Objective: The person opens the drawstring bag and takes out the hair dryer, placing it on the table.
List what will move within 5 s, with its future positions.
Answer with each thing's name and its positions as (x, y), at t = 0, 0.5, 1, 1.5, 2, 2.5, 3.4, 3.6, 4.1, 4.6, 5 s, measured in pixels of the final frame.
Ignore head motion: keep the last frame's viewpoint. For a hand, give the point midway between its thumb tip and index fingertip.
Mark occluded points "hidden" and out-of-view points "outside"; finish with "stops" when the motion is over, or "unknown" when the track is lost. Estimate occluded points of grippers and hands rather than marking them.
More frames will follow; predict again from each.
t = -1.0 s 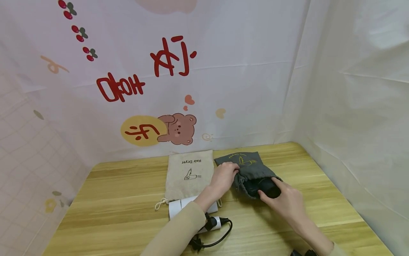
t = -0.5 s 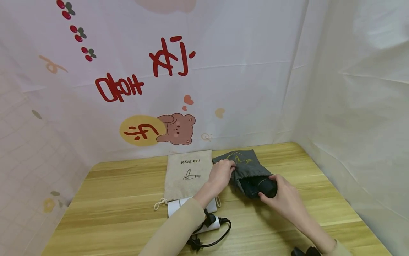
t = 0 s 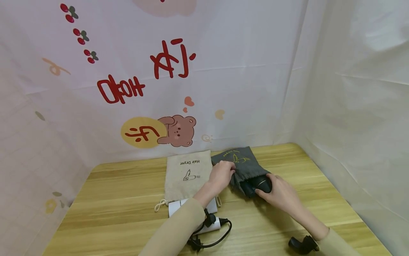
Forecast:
dark teal hair dryer: (259, 185) (256, 185) (262, 190) (263, 193) (261, 190) (260, 192) (268, 195) (269, 196) (267, 203) (263, 207) (261, 208)
left hand: (237, 172) (236, 177) (235, 171) (232, 168) (233, 169) (233, 172) (231, 171) (231, 172) (231, 177) (234, 184) (234, 187)
right hand: (263, 184) (261, 182) (266, 188) (270, 194) (269, 190) (269, 192) (277, 193) (277, 195) (273, 200) (268, 203) (265, 202)

